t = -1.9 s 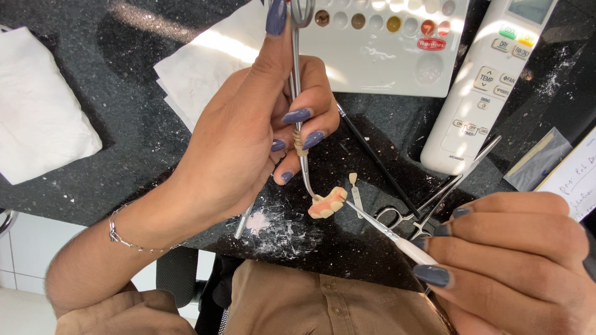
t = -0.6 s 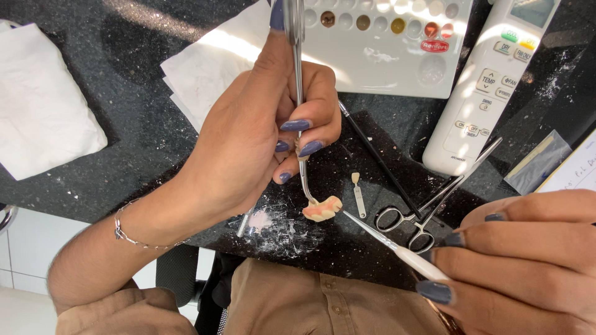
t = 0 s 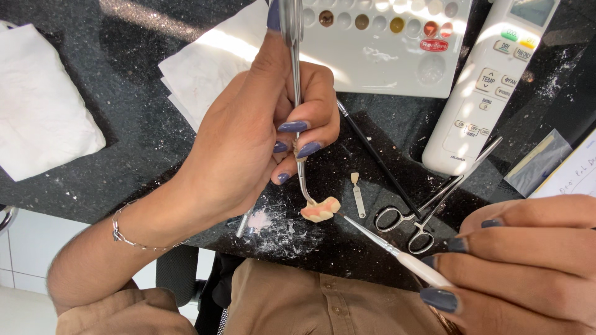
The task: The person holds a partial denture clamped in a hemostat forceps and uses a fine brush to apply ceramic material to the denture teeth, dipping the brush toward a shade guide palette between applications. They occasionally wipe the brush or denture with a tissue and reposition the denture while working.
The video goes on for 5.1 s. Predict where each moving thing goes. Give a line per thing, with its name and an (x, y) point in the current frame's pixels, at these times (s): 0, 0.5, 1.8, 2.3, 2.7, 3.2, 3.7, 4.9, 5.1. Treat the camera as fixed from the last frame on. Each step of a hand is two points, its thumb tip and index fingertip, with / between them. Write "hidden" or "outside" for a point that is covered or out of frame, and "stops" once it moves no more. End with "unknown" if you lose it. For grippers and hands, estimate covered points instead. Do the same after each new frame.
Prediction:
curved steel hemostat forceps: (297, 93) (296, 93) (287, 100) (285, 99) (285, 99) (285, 99) (286, 99) (282, 89) (283, 90)
pink and ivory partial denture: (320, 210) (319, 211) (308, 213) (308, 213) (308, 213) (307, 212) (309, 212) (317, 204) (318, 205)
white-handled UPCERA fine brush: (424, 271) (423, 272) (541, 68) (543, 63) (514, 60) (518, 47) (526, 48) (441, 266) (443, 267)
left hand: (268, 10)/(283, 129) (269, 15)/(286, 132) (273, 24)/(268, 143) (262, 19)/(264, 139) (264, 18)/(263, 142) (264, 18)/(264, 142) (267, 18)/(267, 142) (249, 19)/(270, 129) (249, 22)/(270, 130)
right hand: (429, 253)/(436, 273) (436, 270)/(447, 287) (465, 87)/(478, 88) (466, 91)/(479, 96) (462, 92)/(477, 97) (464, 95)/(481, 100) (465, 94)/(482, 103) (455, 278)/(486, 280) (451, 269)/(458, 253)

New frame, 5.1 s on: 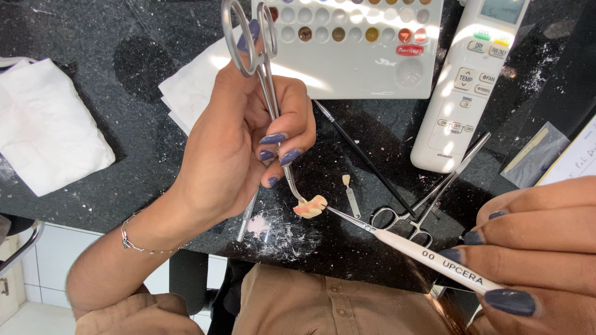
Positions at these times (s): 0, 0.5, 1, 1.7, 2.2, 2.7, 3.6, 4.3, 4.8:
white-handled UPCERA fine brush: (447, 267) (445, 266) (442, 264) (448, 261) (449, 260) (449, 258) (446, 266) (469, 273) (358, 149)
left hand: (236, 42)/(262, 139) (237, 41)/(262, 137) (241, 40)/(263, 138) (239, 38)/(262, 136) (245, 33)/(265, 138) (243, 33)/(265, 137) (238, 42)/(264, 136) (245, 43)/(266, 139) (244, 34)/(266, 149)
right hand: (455, 269)/(460, 252) (449, 274)/(450, 248) (460, 281)/(469, 260) (465, 279)/(464, 257) (470, 278)/(469, 261) (469, 273)/(474, 259) (459, 281)/(471, 261) (470, 281)/(473, 255) (352, 177)/(387, 169)

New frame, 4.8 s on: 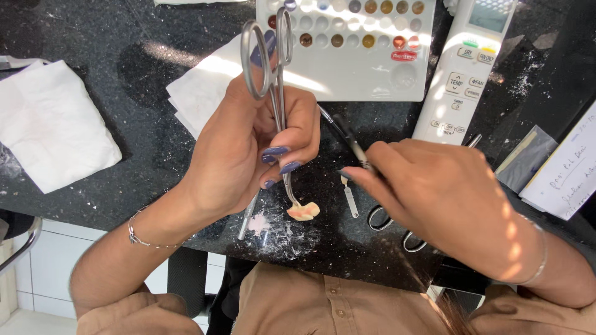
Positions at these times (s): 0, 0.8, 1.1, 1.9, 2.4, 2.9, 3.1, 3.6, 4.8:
curved steel hemostat forceps: (278, 107) (241, 103) (246, 98) (263, 86) (285, 100) (285, 101) (283, 101) (183, 156) (211, 135)
pink and ivory partial denture: (304, 212) (297, 213) (298, 208) (313, 185) (318, 193) (318, 196) (317, 195) (270, 265) (275, 240)
white-handled UPCERA fine brush: (356, 149) (355, 141) (338, 159) stops
black-handled fine brush: (346, 140) (346, 140) (355, 147) (425, 154) (469, 195) (458, 189) (470, 169) (548, 59) (523, 21)
left hand: (249, 39)/(268, 148) (177, 33)/(234, 143) (181, 25)/(236, 140) (221, 25)/(264, 121) (253, 32)/(284, 135) (253, 29)/(286, 141) (251, 29)/(285, 140) (130, 76)/(212, 211) (143, 59)/(208, 189)
right hand: (351, 178)/(384, 171) (353, 172)/(356, 120) (357, 166)/(356, 132) (415, 155)/(417, 140) (475, 214)/(440, 187) (453, 207)/(429, 181) (473, 177)/(445, 157) (512, 68)/(493, 67) (518, 49)/(514, 41)

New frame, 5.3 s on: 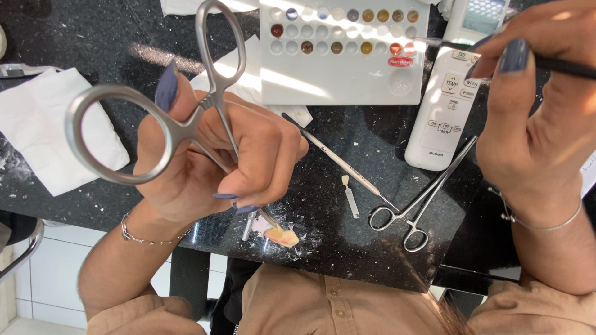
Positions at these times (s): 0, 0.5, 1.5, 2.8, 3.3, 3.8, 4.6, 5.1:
curved steel hemostat forceps: (216, 140) (214, 140) (212, 140) (200, 126) (204, 125) (211, 128) (255, 83) (256, 82)
pink and ivory partial denture: (281, 237) (282, 238) (282, 237) (280, 229) (282, 228) (284, 227) (303, 178) (301, 179)
black-handled fine brush: (521, 59) (430, 117) (400, 117) (377, 159) (372, 165) (373, 168) (445, 130) (450, 135)
left hand: (154, 67)/(218, 192) (149, 70)/(216, 193) (146, 80)/(208, 195) (140, 58)/(201, 183) (138, 65)/(209, 183) (157, 61)/(213, 180) (222, 23)/(252, 114) (221, 32)/(250, 114)
right hand: (498, 67)/(505, 55) (424, 104)/(398, 104) (399, 111)/(380, 105) (368, 161)/(347, 149) (362, 170)/(339, 155) (354, 177)/(335, 159) (401, 116)/(407, 98) (386, 117)/(395, 97)

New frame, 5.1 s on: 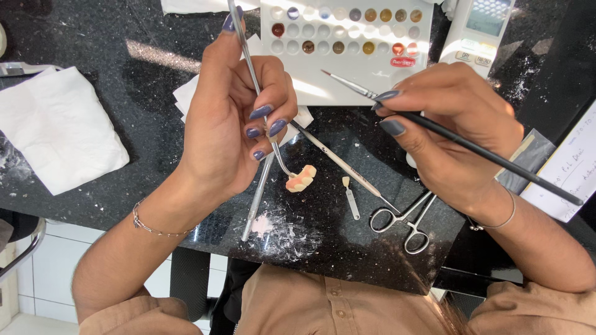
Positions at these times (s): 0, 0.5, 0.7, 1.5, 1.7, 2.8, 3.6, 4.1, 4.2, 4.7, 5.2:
pink and ivory partial denture: (301, 180) (301, 184) (302, 186) (302, 183) (304, 180) (315, 171) stops
black-handled fine brush: (452, 136) (461, 115) (462, 111) (462, 108) (464, 108) (472, 119) (470, 139) (459, 173) (459, 171) (459, 164) (460, 161)
left hand: (221, 31)/(250, 114) (227, 34)/(254, 117) (228, 35)/(255, 118) (236, 33)/(257, 117) (232, 37)/(255, 116) (233, 37)/(260, 111) (230, 35)/(261, 111) (232, 37)/(263, 112) stops
right hand: (387, 118)/(396, 97) (409, 111)/(399, 99) (413, 105)/(408, 93) (416, 105)/(410, 93) (423, 104)/(411, 96) (464, 125)/(457, 101) (459, 145)/(451, 125) (433, 192)/(422, 163) (430, 190)/(421, 161) (430, 182)/(420, 152) (434, 177)/(428, 147)

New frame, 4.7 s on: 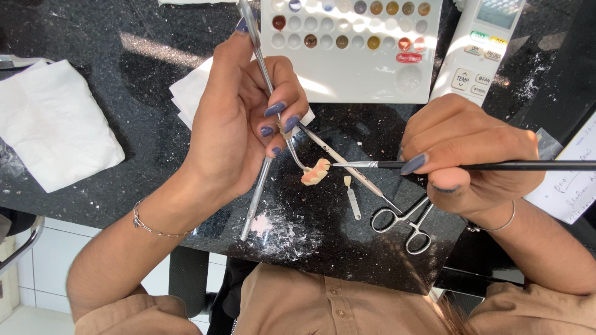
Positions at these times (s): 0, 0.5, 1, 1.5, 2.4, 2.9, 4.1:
black-handled fine brush: (466, 166) (466, 162) (460, 156) (456, 154) (460, 165) (460, 162) (457, 155)
left hand: (236, 31)/(265, 112) (236, 31)/(265, 110) (235, 30)/(265, 109) (234, 28)/(265, 110) (234, 19)/(263, 111) (232, 26)/(264, 110) (230, 28)/(262, 114)
right hand: (435, 183)/(425, 152) (439, 178)/(434, 147) (430, 161)/(418, 144) (416, 157)/(428, 142) (455, 177)/(424, 165) (450, 176)/(420, 164) (454, 169)/(425, 154)

